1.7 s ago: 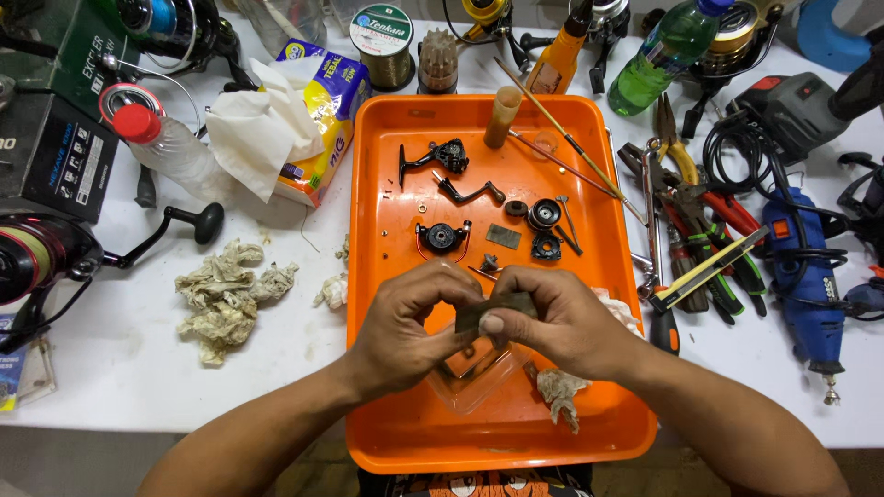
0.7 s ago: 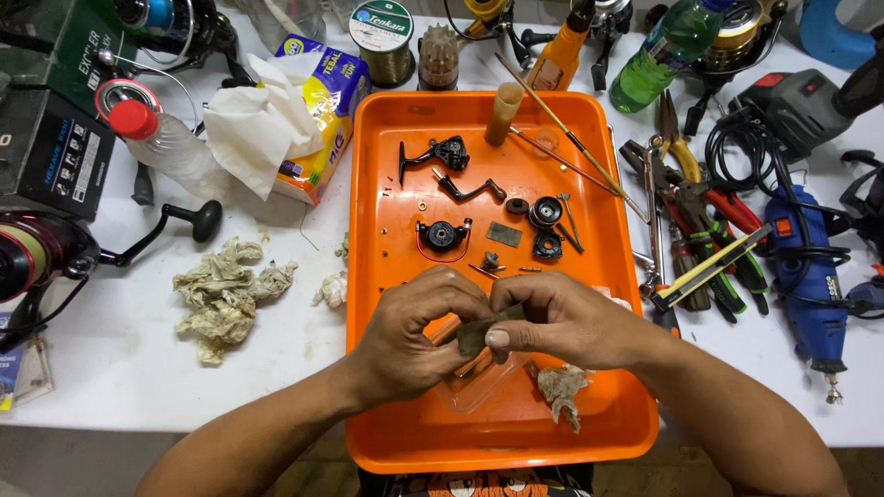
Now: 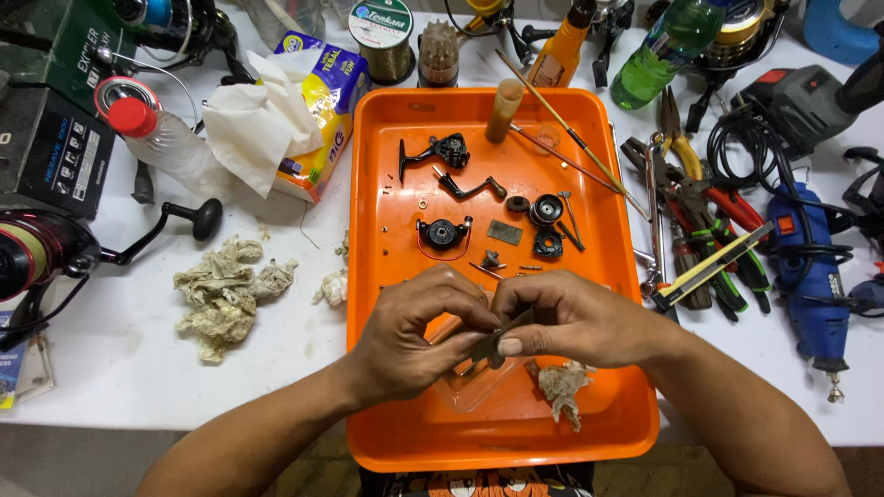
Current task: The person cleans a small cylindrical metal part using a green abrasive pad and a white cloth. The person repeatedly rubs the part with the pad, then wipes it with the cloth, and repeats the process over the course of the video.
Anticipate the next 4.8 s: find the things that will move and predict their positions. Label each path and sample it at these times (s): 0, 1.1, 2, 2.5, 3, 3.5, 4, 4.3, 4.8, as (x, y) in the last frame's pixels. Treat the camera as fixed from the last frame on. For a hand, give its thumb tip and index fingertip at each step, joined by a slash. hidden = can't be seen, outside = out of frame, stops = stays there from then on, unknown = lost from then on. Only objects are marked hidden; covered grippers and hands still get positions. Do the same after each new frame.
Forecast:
dark green abrasive pad: (495, 341) (498, 342) (491, 343) (526, 277) (508, 306) (489, 324) (503, 332) (503, 335) (486, 342)
small cylindrical metal part: hidden hidden hidden (474, 311) (481, 312) (489, 321) (497, 330) (497, 328) hidden
left hand: (495, 330)/(493, 324) (494, 333)/(493, 327) (497, 341)/(492, 325) (478, 319)/(472, 300) (483, 321)/(477, 302) (497, 321)/(496, 320) (496, 325)/(496, 324) (494, 323)/(493, 319) (502, 335)/(497, 326)
right hand: (497, 343)/(501, 346) (485, 349)/(495, 352) (489, 342)/(497, 347) (533, 274)/(519, 283) (507, 309)/(510, 308) (496, 328)/(495, 326) (499, 334)/(497, 332) (500, 330)/(496, 328) (498, 335)/(501, 341)

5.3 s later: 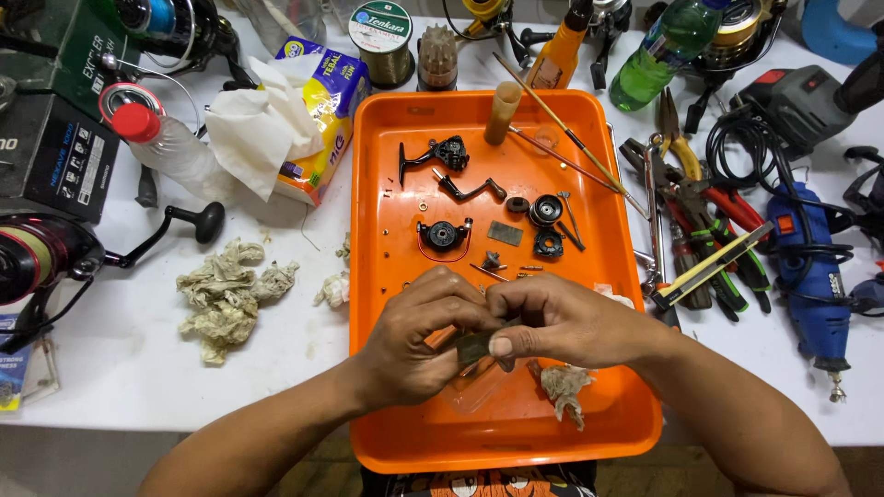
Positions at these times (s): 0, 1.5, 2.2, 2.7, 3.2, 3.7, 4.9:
dark green abrasive pad: (479, 345) (483, 332) (485, 336) (488, 317) (505, 295) (506, 299) (494, 326)
left hand: (503, 336)/(501, 330) (481, 321)/(482, 310) (488, 323)/(490, 315) (487, 317)/(487, 301) (488, 317)/(489, 300) (483, 309)/(483, 298) (484, 316)/(483, 310)
right hand: (494, 346)/(497, 351) (488, 330)/(483, 338) (486, 337)/(477, 339) (493, 315)/(487, 327) (503, 299)/(498, 317) (509, 295)/(504, 341) (492, 322)/(478, 332)

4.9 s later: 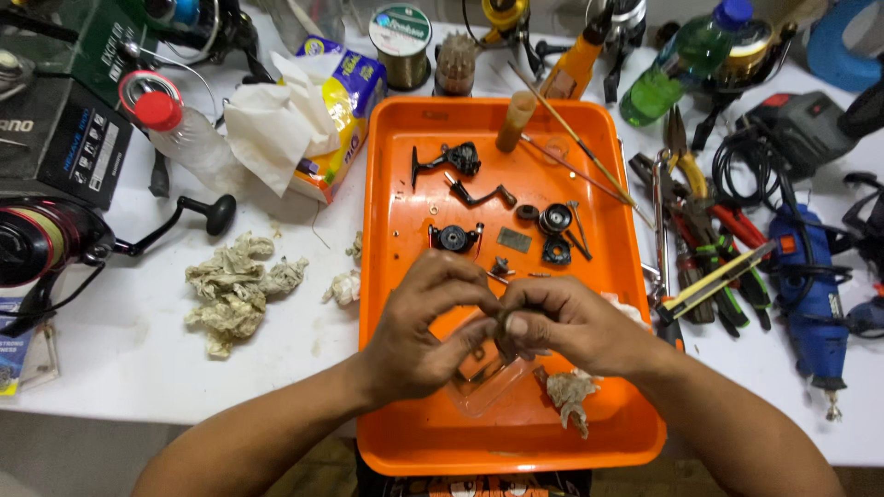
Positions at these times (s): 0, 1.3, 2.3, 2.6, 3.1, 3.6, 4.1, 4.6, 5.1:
dark green abrasive pad: (506, 327) (503, 337) (520, 302) (496, 320) (533, 314) (516, 304) (524, 310) (525, 301) (521, 312)
right hand: (504, 323)/(488, 333) (502, 327)/(490, 340) (540, 303)/(527, 332) (510, 319)/(504, 343) (533, 297)/(516, 319) (511, 309)/(497, 333) (511, 313)/(494, 332) (500, 319)/(492, 317) (530, 310)/(524, 317)

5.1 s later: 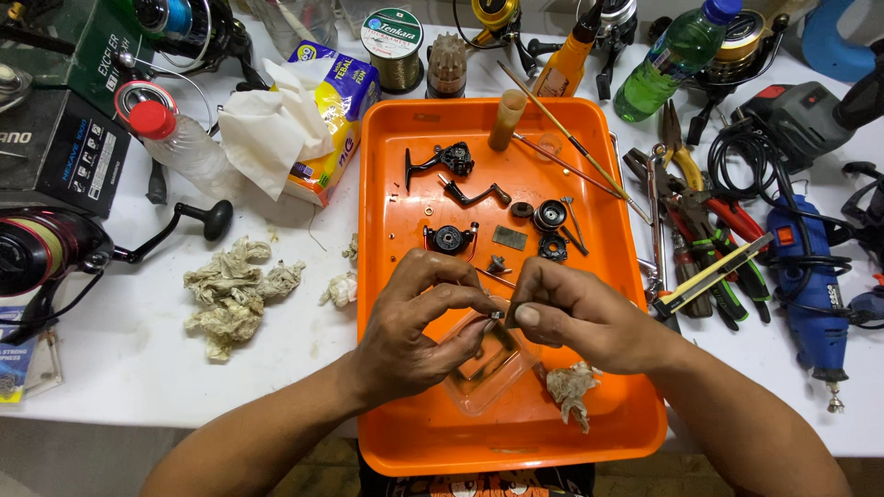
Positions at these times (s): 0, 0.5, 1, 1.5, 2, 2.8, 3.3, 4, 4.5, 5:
dark green abrasive pad: (514, 313) (502, 330) (515, 324) (521, 320) (524, 315) (504, 334) (525, 334) (525, 328) (496, 338) (523, 332)
left hand: (489, 313)/(496, 304) (493, 319)/(497, 320) (495, 321)/(503, 322) (502, 328)/(511, 330) (499, 322)/(502, 321) (500, 326)/(503, 325) (496, 322)/(500, 321) (490, 313)/(497, 308) (493, 320)/(500, 323) (491, 322)/(492, 322)
right hand: (522, 311)/(517, 319) (503, 333)/(497, 336) (508, 330)/(501, 336) (503, 338)/(501, 339) (521, 317)/(516, 333) (507, 331)/(504, 342) (517, 332)/(507, 330) (530, 320)/(511, 302) (500, 342)/(500, 353) (529, 339)/(532, 348)

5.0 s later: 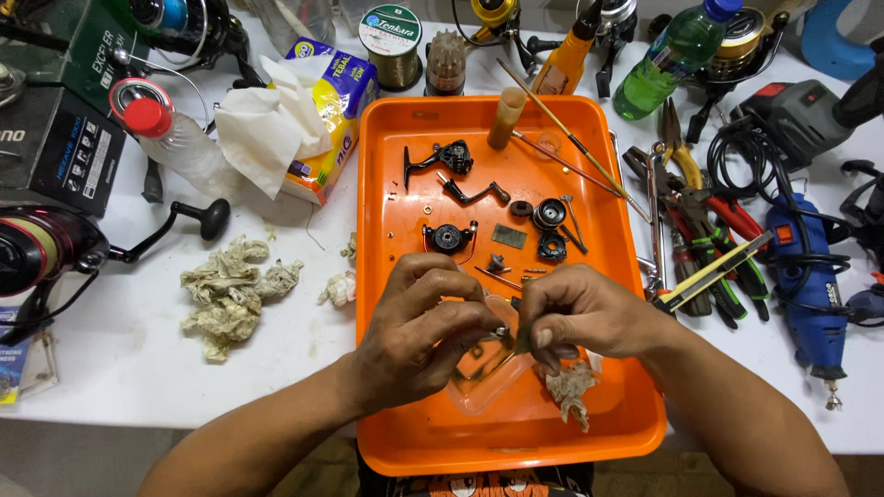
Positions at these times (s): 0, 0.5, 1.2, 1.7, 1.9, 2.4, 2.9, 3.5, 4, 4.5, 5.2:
dark green abrasive pad: (524, 331) (510, 341) (534, 328) (547, 338) (548, 344) (553, 345) (554, 348) (550, 342) (549, 339) (549, 336) hidden
small cylindrical metal part: (500, 331) (503, 336) (507, 343) (505, 352) (506, 359) (510, 369) (509, 374) (508, 365) (509, 362) (508, 357) (503, 369)
left hand: (492, 322)/(492, 322) (493, 338)/(501, 328) (492, 343)/(499, 331) (505, 353)/(497, 338) (498, 362)/(492, 345) (503, 373)/(494, 352) (503, 377)/(497, 356) (506, 368)/(494, 354) (505, 364)/(494, 350) (504, 362)/(493, 345) (496, 357)/(499, 350)
right hand: (530, 339)/(532, 347) (503, 348)/(520, 349) (535, 326)/(529, 335) (513, 357)/(505, 348) (522, 368)/(505, 351) (524, 364)/(505, 364) (519, 363)/(495, 373) (523, 360)/(500, 366) (519, 355)/(497, 362) (516, 352)/(494, 361) (510, 372)/(498, 349)

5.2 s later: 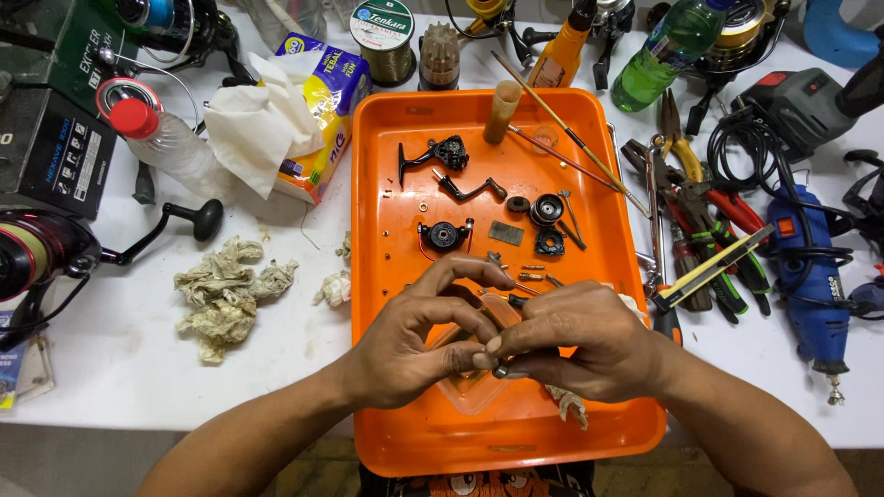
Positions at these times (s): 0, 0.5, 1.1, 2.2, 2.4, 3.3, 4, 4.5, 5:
dark green abrasive pad: hidden hidden hidden (545, 329) (543, 325) (554, 298) (574, 288) (542, 314) (554, 317)
small cylindrical metal part: (499, 370) (501, 340) (501, 346) (496, 345) (506, 334) hidden (542, 299) (516, 309) (488, 321)
left hand: (491, 357)/(495, 350) (491, 346)/(501, 327) (489, 350)/(497, 335) (497, 348)/(498, 324) (493, 338)/(501, 329) (519, 373)/(525, 300) (522, 391)/(533, 302) (498, 327)/(511, 310) (487, 331)/(497, 300)
right hand: (506, 372)/(494, 349) (511, 342)/(506, 323) (505, 351)/(510, 332) (508, 348)/(507, 328) (506, 341)/(506, 330) (525, 320)/(523, 304) (541, 309)/(542, 291) (507, 334)/(501, 316) (533, 317)/(527, 313)

